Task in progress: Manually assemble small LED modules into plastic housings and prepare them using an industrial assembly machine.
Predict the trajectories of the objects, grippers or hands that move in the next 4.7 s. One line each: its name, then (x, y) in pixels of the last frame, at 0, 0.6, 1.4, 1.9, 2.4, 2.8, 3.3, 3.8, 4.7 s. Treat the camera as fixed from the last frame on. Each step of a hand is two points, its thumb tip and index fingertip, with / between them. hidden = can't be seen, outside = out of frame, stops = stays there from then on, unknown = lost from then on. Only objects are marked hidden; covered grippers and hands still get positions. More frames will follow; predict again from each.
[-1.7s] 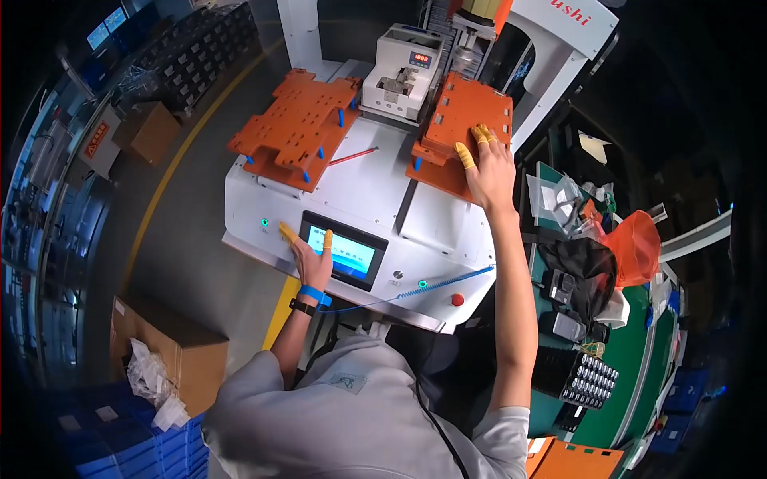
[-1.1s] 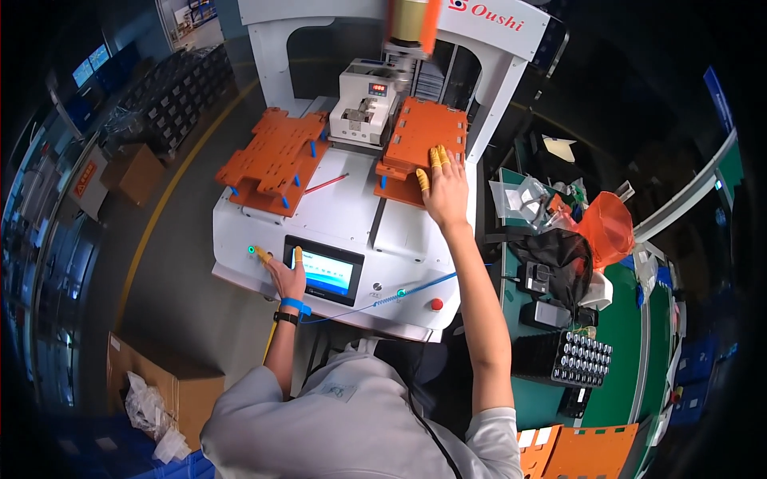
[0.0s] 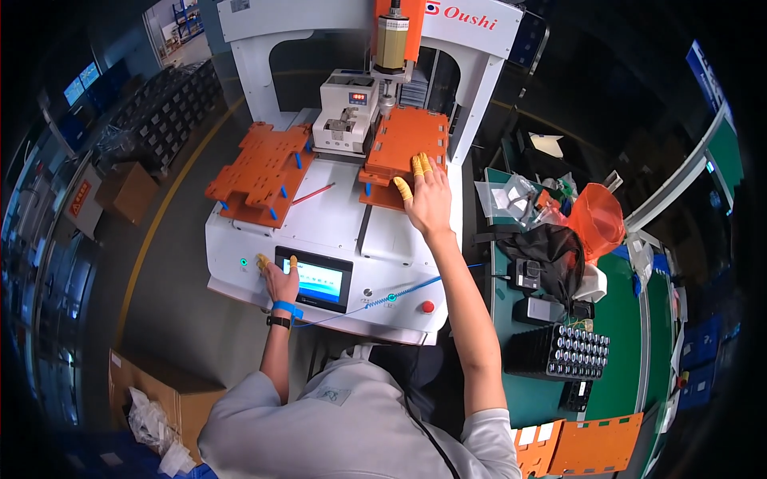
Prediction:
white square LED module with lens: hidden (507, 440) (507, 440) (507, 440) (507, 440) (507, 440) (507, 440) (507, 440) outside
white square LED module with lens: (526, 436) (526, 436) (526, 436) (526, 436) (526, 436) (526, 436) (526, 436) (525, 432) (480, 478)
left hand: (294, 257)/(266, 259) (287, 257)/(267, 258) (335, 255)/(303, 236) (407, 271)/(391, 238) (469, 392)/(483, 397) (519, 427)/(521, 417) (525, 425)/(523, 416) (520, 422)/(526, 411) (487, 478)/outside
right hand: (398, 179)/(421, 160) (397, 185)/(419, 164) (401, 186)/(417, 167) (425, 226)/(431, 216) (480, 360)/(489, 350) (488, 445)/(500, 440) (481, 456)/(491, 448) (469, 457)/(480, 451) outside

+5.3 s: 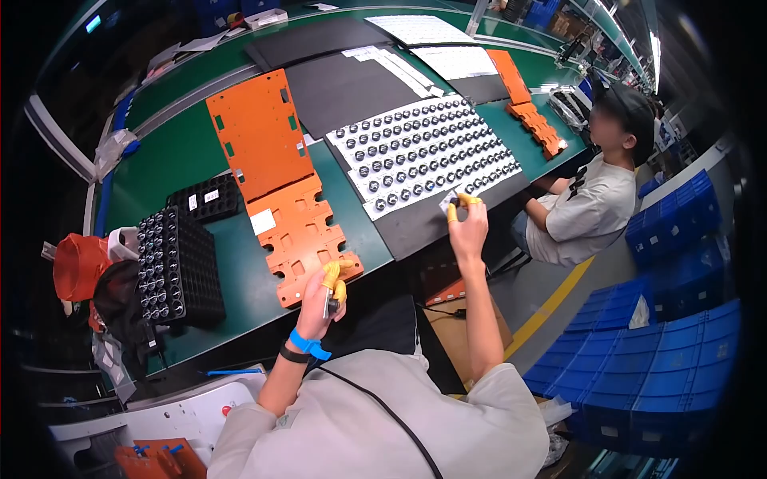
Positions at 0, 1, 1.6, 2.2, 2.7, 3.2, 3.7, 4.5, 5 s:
white square LED module with lens: (453, 201) (403, 229) (351, 269) (459, 197) stops
white square LED module with lens: (328, 304) (339, 316) (328, 321) (324, 312) (322, 311) (317, 310) (315, 311) (309, 301) (349, 246)
left hand: (332, 270)/(351, 265) (354, 278)/(362, 265) (351, 280)/(369, 275) (331, 278)/(352, 272) (328, 278)/(348, 276) (324, 282)/(342, 277) (318, 283)/(338, 277) (318, 272)/(344, 264) (311, 249)/(316, 232)
right hand: (450, 206)/(457, 198) (409, 230)/(414, 216) (361, 273)/(360, 255) (459, 199)/(467, 190) (458, 194)/(471, 187) (470, 200)/(484, 193) (484, 194)/(494, 184) (433, 198)/(439, 186) (367, 247)/(367, 231)

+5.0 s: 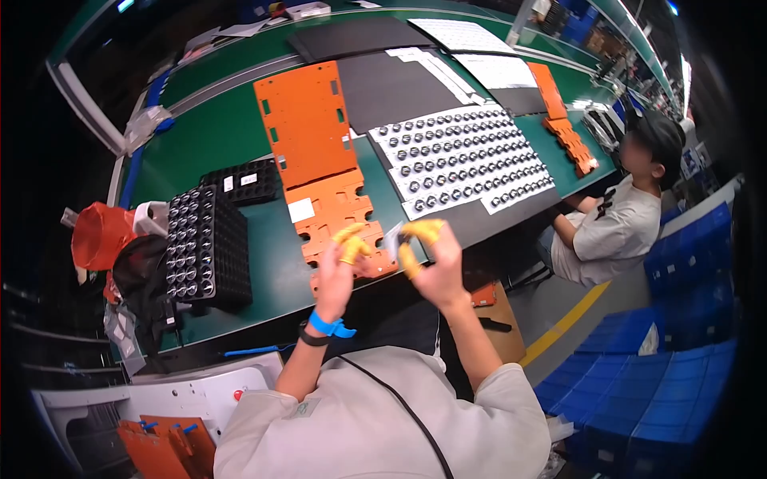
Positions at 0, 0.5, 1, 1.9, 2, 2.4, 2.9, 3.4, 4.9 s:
white square LED module with lens: (394, 242) (491, 210) (485, 210) stops
white square LED module with lens: (301, 210) (301, 210) (301, 210) (301, 210) (301, 210) (301, 210) (304, 205) (374, 242) (476, 205)
left hand: (351, 242)/(358, 226) (282, 238)/(286, 224) (284, 242)/(288, 229) (284, 235)/(278, 224) (287, 232)/(278, 222) (290, 223)/(286, 221) (295, 207)/(299, 213) (369, 250)/(378, 247) (347, 253)/(328, 228)
right hand: (408, 245)/(411, 230) (491, 211)/(494, 202) (483, 211)/(490, 201) (502, 215)/(508, 215) (500, 215)/(506, 215) (498, 213)/(504, 210) (491, 217)/(494, 211) (381, 253)/(382, 238) (453, 125)/(456, 116)

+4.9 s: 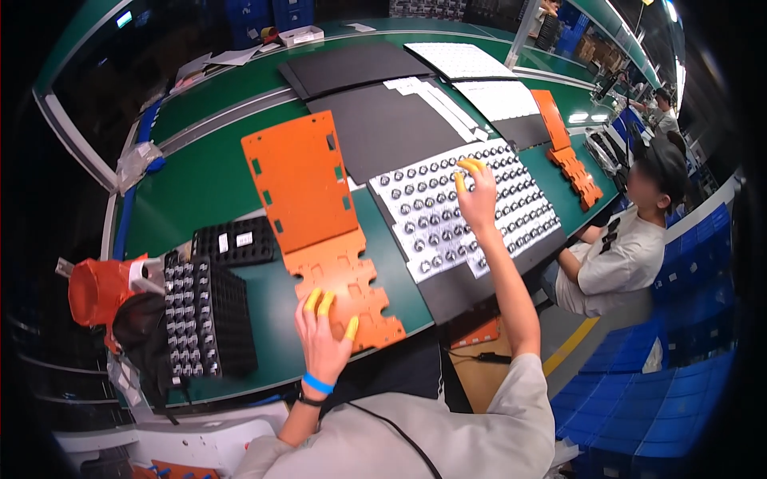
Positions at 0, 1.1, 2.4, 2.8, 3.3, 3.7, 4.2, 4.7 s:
bunch of white square plates: (470, 127) (460, 121) (372, 137) (349, 146) (331, 144) (335, 147) (353, 134) (331, 255)
small white square plate: hidden hidden (403, 144) (386, 148) stops
left hand: (350, 321)/(330, 297) (347, 323)/(322, 286) (352, 319)/(323, 287) (354, 318)/(323, 290) (348, 317)/(319, 291) (349, 316)/(321, 289) (349, 316)/(327, 287) (288, 256)/(331, 244)
right hand: (456, 175)/(460, 164) (448, 118)/(465, 115) (359, 143)/(372, 130) (326, 163)/(338, 142) (327, 137)/(330, 134) (327, 148)/(330, 146) (347, 131)/(355, 120) (333, 270)/(324, 233)

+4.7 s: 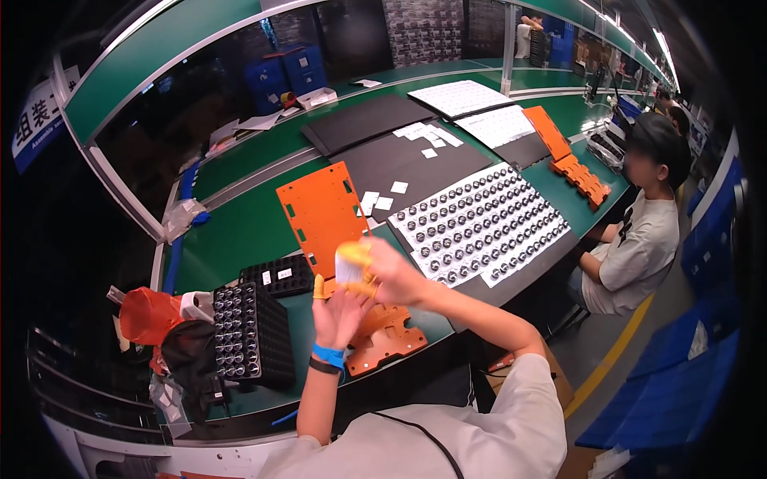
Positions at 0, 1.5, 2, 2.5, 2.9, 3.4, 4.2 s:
bunch of white square plates: (350, 267) (350, 313) (353, 312) (353, 310) (355, 309) (361, 310) (361, 313)
left hand: (320, 278)/(355, 267) (340, 289)/(355, 284) (341, 288)/(357, 282) (345, 287)/(360, 280) (338, 284)/(357, 277) (352, 286)/(361, 289) (350, 291)/(362, 292)
right hand: (355, 283)/(344, 251) (359, 210)/(364, 201) (360, 201)/(365, 195) (379, 171)/(377, 162) (363, 305)/(348, 287) (377, 212)/(382, 197) (381, 185)/(387, 172)

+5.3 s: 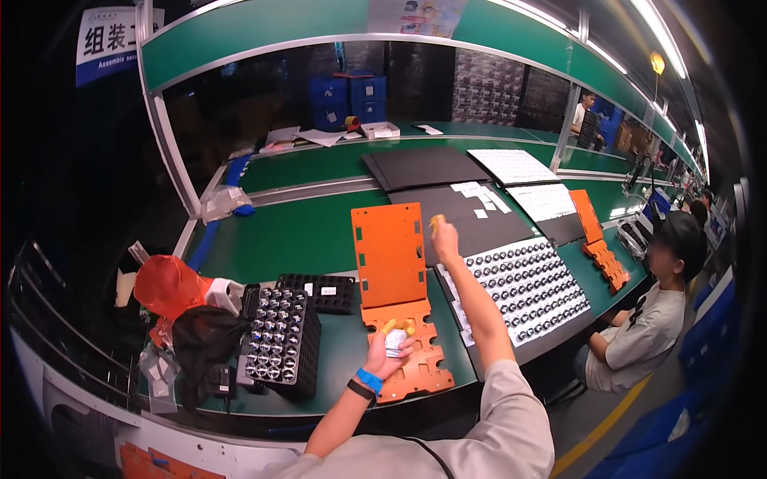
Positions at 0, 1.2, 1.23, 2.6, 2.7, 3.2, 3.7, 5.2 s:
bunch of white square plates: (397, 342) (358, 385) (358, 386) (380, 391) (376, 391) (372, 392) (369, 406) (383, 387)
round black lens housing: hidden hidden hidden (395, 377) (395, 378) (401, 385) (398, 396) hidden
left hand: (391, 321)/(405, 323) (337, 367)/(351, 356) (340, 369)/(351, 357) (369, 370)/(388, 362) (377, 374)/(392, 362) (401, 396)/(394, 366) (408, 411)/(391, 380) (389, 371)/(400, 364)
right hand: (435, 225)/(436, 222) (283, 368)/(294, 357) (282, 369)/(294, 359) (401, 383)/(398, 371) (401, 384)/(402, 373) (407, 391)/(411, 380) (405, 403)/(404, 389) (434, 311)/(442, 315)

